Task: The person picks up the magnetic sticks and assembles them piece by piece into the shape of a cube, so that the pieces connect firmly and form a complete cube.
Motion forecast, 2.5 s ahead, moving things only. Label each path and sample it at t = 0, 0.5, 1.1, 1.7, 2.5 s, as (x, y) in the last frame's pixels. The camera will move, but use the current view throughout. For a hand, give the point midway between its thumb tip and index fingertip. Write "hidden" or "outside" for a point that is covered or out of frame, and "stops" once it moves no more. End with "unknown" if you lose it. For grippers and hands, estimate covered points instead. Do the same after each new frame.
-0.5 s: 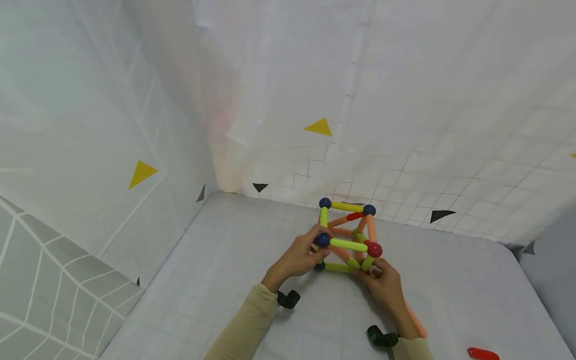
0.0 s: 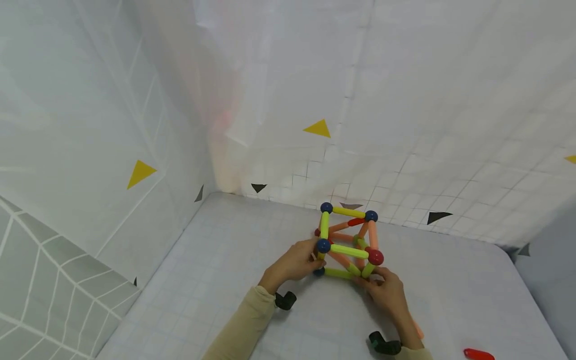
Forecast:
long orange magnetic stick: (417, 327) (412, 327) (384, 230) (341, 235) (343, 236)
left hand: (332, 257) (331, 250) (334, 249) (334, 248) (331, 237)
right hand: (366, 273) (401, 307) (403, 224) (362, 224) (368, 222)

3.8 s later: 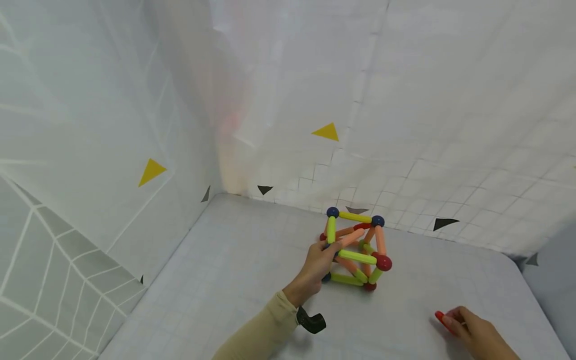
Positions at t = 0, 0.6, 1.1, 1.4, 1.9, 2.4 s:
short red magnetic stick: (434, 284) (400, 224) (371, 225) stops

